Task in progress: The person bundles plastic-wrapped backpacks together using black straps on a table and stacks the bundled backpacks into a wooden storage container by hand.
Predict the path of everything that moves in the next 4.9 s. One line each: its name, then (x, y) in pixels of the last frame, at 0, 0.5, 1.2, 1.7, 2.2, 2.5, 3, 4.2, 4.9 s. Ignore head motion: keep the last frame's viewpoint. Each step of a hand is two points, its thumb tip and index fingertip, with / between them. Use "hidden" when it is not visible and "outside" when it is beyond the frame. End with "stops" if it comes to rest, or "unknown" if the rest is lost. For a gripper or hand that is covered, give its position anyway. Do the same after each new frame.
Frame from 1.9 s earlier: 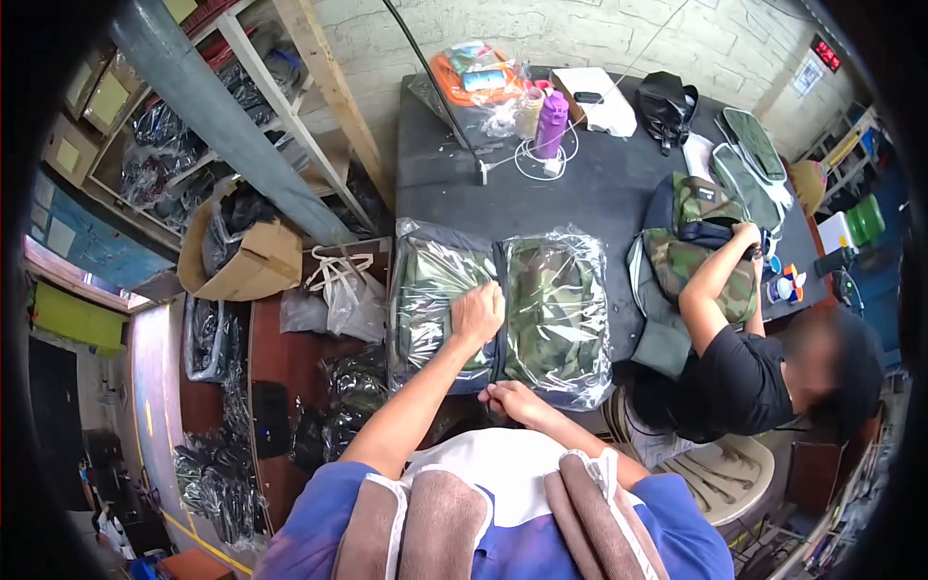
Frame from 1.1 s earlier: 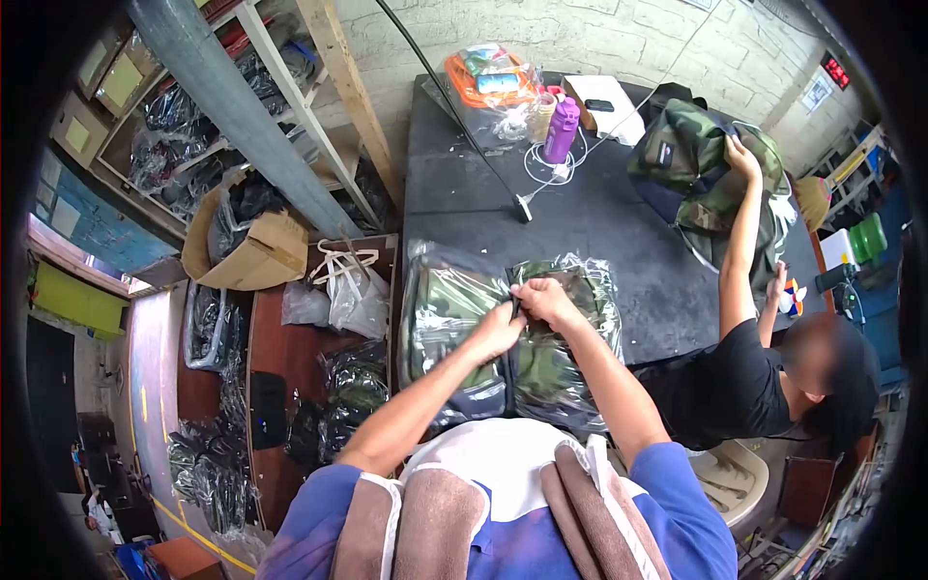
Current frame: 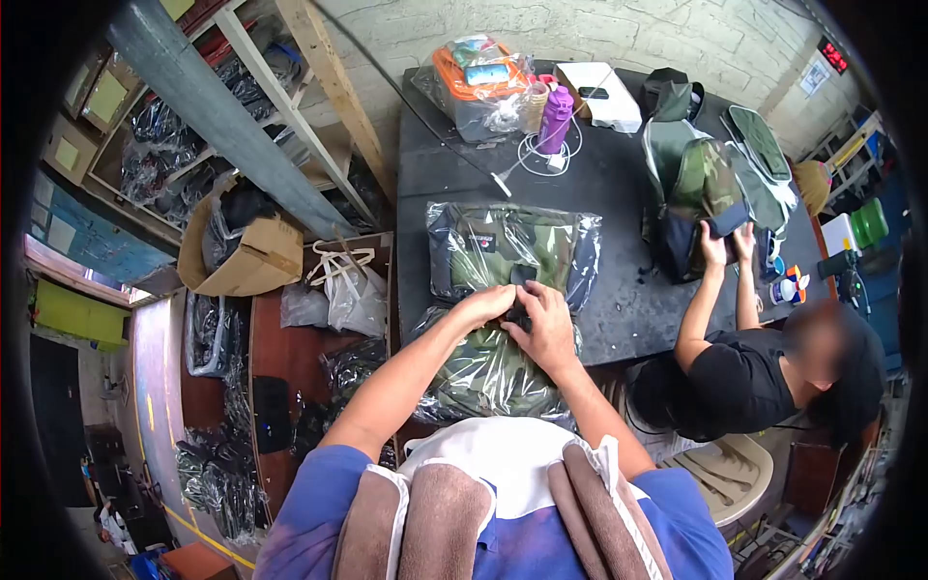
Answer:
bundle of plastic-wrapped camouflage backpacks: (505, 307) (503, 309) (508, 312) (506, 310) (507, 308) (508, 308) (507, 306) (499, 310) (242, 404)
black strap: (518, 302) (513, 318) (509, 303) (502, 309) (505, 304) (509, 311) (507, 307) (500, 318) (229, 396)
left hand: (515, 290)/(522, 305) (495, 311)/(491, 311) (506, 312)/(510, 320) (496, 302)/(497, 316) (506, 312)/(499, 309) (502, 304)/(506, 307) (483, 308)/(471, 295) (456, 354)/(413, 342) (272, 481)/(272, 479)
right hand: (513, 323)/(522, 286) (516, 334)/(525, 332) (518, 280)/(510, 266) (509, 319)/(511, 313) (515, 308)/(516, 304) (515, 313)/(518, 307) (533, 314)/(545, 300) (573, 322)/(582, 313) (270, 365)/(273, 323)

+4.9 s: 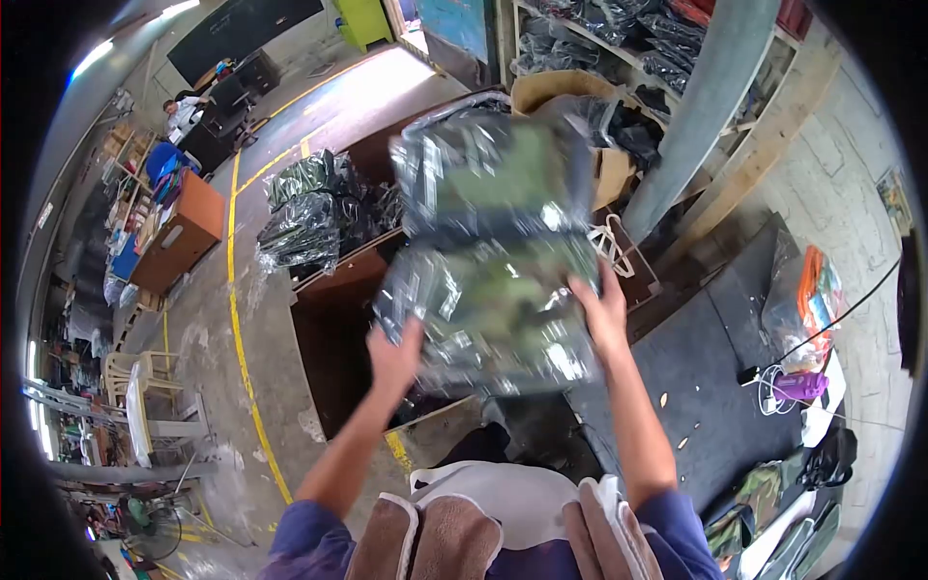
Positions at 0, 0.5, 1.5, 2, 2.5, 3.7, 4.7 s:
bundle of plastic-wrapped camouflage backpacks: (493, 254) (405, 181) stops
black strap: hidden hidden (643, 78) (648, 15) (756, 305) (441, 423) hidden
left hand: (414, 322)/(410, 316) (411, 248)/(409, 241) (652, 41)/(648, 42) unknown
right hand: (572, 281)/(599, 255) (604, 332)/(627, 316) (622, 343)/(634, 332) (616, 347)/(640, 329) outside (531, 419)/(538, 420) (553, 377)/(556, 370)

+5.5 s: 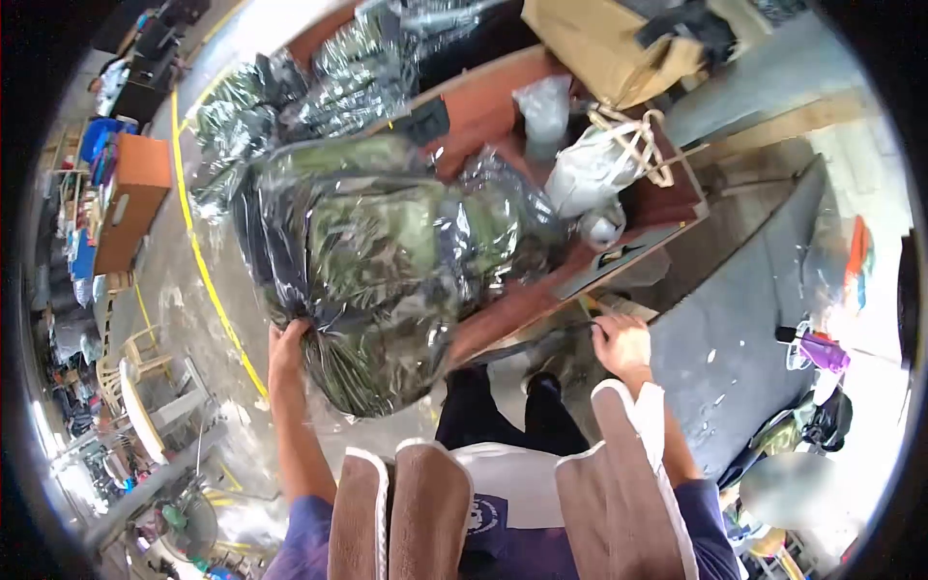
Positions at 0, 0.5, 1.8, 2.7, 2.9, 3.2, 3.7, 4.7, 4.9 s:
black strap: (522, 345) hidden hidden hidden (718, 339) (710, 345) (743, 459) hidden hidden
plastic-wrapped camouflage backpack: (355, 275) (715, 355) (697, 373) (694, 401) (705, 403) (716, 402) stops
left hand: (302, 318)/(301, 309) (680, 401)/(677, 366) (599, 353)/(597, 339) (703, 362)/(691, 340) (720, 344)/(715, 329) (707, 308)/(689, 294) (701, 357)/(687, 338) (455, 309)/(452, 294) (450, 284)/(457, 272)
right hand: (598, 326)/(600, 323) (753, 426)/(745, 419) (694, 459)/(695, 457) (709, 463)/(718, 460) (732, 458)/(730, 461) (736, 475)/(733, 478) (755, 464)/(752, 464) (600, 296)/(624, 293) (597, 293)/(619, 295)

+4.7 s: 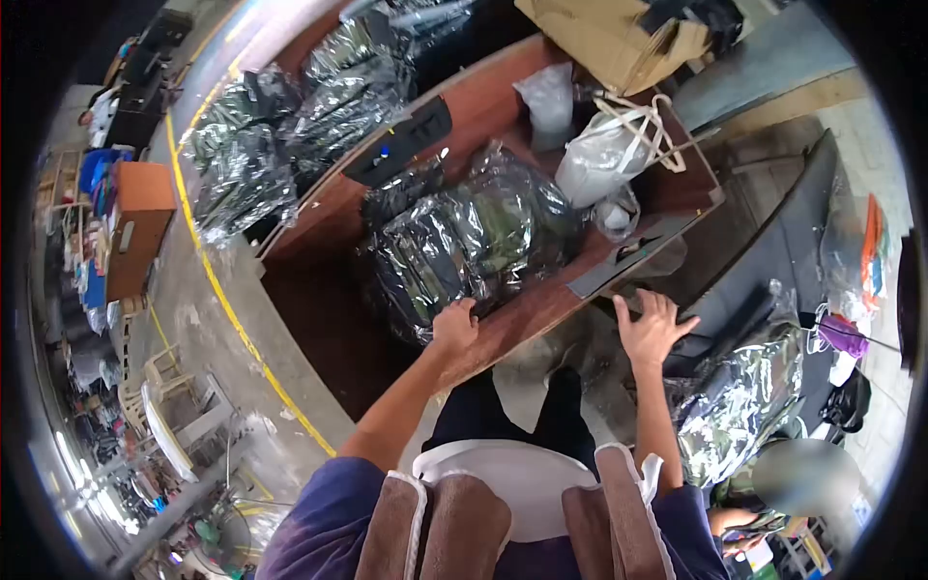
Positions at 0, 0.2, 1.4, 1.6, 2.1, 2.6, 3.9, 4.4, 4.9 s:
plastic-wrapped camouflage backpack: (428, 261) (428, 261) (455, 234) (454, 238) (461, 248) (461, 265) (712, 402) (752, 384) (735, 373)
plastic-wrapped purple backpack: hidden hidden (512, 236) (512, 236) (512, 236) (494, 246) outside (732, 528) (736, 488)
left hand: (475, 315)/(471, 300) (468, 287)/(473, 275) (497, 226)/(495, 227) (494, 223)/(494, 224) (475, 214)/(484, 188) (471, 241)/(468, 228) (606, 493)/(606, 464) (607, 579)/(624, 519) (622, 573)/(663, 500)
right hand: (621, 299)/(644, 293) (617, 293)/(639, 294) (622, 295)/(637, 288) (622, 296)/(637, 288) (620, 295)/(637, 286) (622, 296)/(640, 287) (784, 572)/(805, 565) (714, 508)/(725, 510) (689, 509)/(711, 489)

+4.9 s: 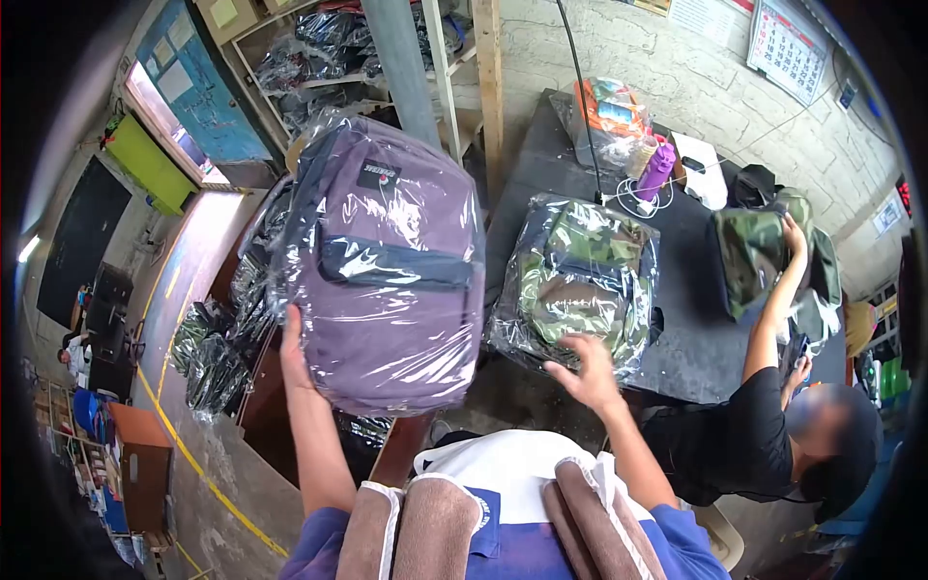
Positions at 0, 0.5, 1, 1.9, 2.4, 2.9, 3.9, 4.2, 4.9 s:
plastic-wrapped purple backpack: (384, 268) (432, 321) (458, 227) (328, 122) (348, 129) stops
plastic-wrapped camouflage backpack: hidden hidden (372, 387) (372, 387) (372, 387) (374, 371) (396, 393) (380, 352) (384, 253)
plastic-wrapped camouflage backpack: hidden hidden hidden (375, 425) (375, 425) (376, 412) (364, 397) (348, 363) (379, 343)
left hand: (293, 304)/(324, 291) (378, 359)/(388, 347) (419, 418)/(426, 412) (327, 420)/(335, 420) (316, 359)/(306, 349) (367, 343)/(369, 348) (371, 371)/(373, 360) (336, 351)/(336, 343) (254, 283)/(259, 258)
right hand: (551, 368)/(561, 341) (494, 352)/(492, 331) (510, 236)/(503, 222) (369, 104)/(381, 98) (430, 309)/(438, 287) (426, 313)/(440, 300) (429, 311)/(441, 297) (423, 312)/(438, 281) (444, 204)/(436, 177)

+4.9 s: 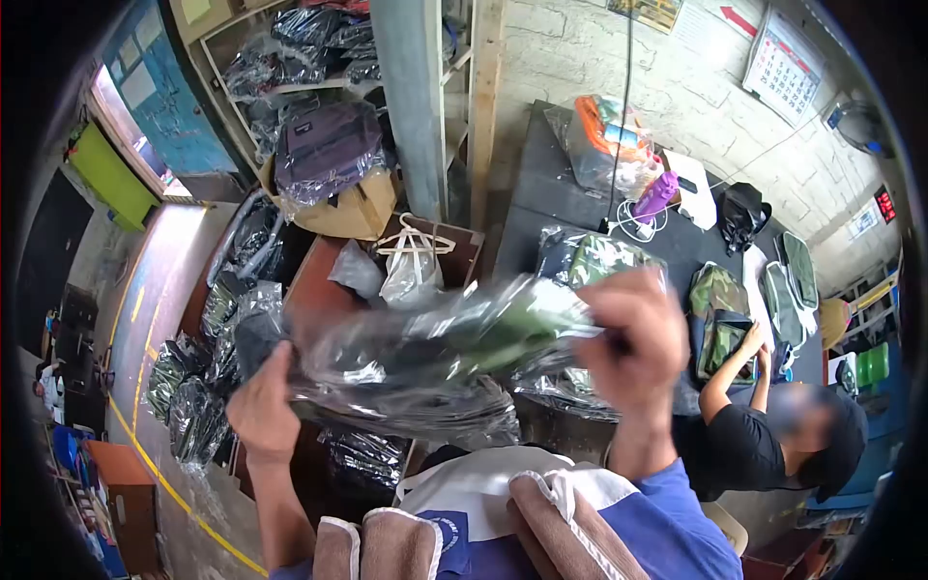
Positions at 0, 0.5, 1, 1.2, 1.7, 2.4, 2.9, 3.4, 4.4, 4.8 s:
black strap: hidden hidden hidden hidden hidden hidden hidden (490, 338) (490, 338) (659, 343)
plastic-wrapped camouflage backpack: (450, 341) (628, 326) (687, 335) (687, 335) (687, 335) hidden hidden hidden hidden hidden
plastic-wrapped camouflage backpack: (406, 406) (429, 349) (565, 301) (649, 350) (626, 344) (603, 321) (611, 309) (604, 315) stops
left hand: (272, 379)/(276, 349) (263, 333)/(274, 328) (572, 283)/(585, 271) (741, 278)/(764, 249) (600, 316)/(589, 327) (568, 260)/(544, 280) (588, 252)/(536, 255) (582, 278)/(537, 279) (570, 288)/(534, 280) (517, 322)/(523, 310)
right hand: (577, 320)/(584, 298) (642, 246)/(650, 219) (645, 302)/(687, 241) (709, 311)/(727, 265) (695, 341)/(684, 345) (681, 318)/(677, 325) (672, 274)/(676, 292) (655, 285)/(670, 295) (649, 294)/(658, 302) (662, 342)/(665, 328)

